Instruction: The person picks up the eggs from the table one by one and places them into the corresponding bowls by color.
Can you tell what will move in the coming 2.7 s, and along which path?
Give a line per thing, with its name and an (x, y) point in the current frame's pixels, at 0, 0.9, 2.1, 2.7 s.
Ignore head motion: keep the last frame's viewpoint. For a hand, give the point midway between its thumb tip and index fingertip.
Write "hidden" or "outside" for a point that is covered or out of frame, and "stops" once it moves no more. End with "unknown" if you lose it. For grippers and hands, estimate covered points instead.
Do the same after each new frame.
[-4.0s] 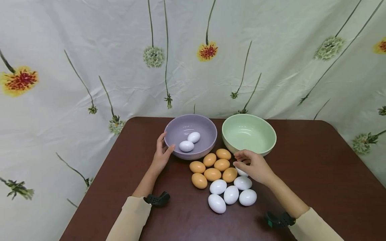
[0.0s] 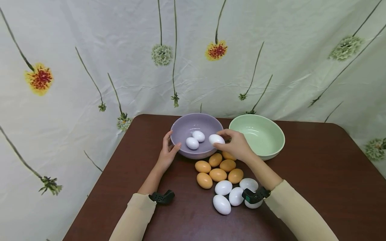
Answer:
white egg: (217, 141) (203, 139) (200, 137) (200, 141)
right hand: (207, 140) (194, 138) (191, 137) (191, 141)

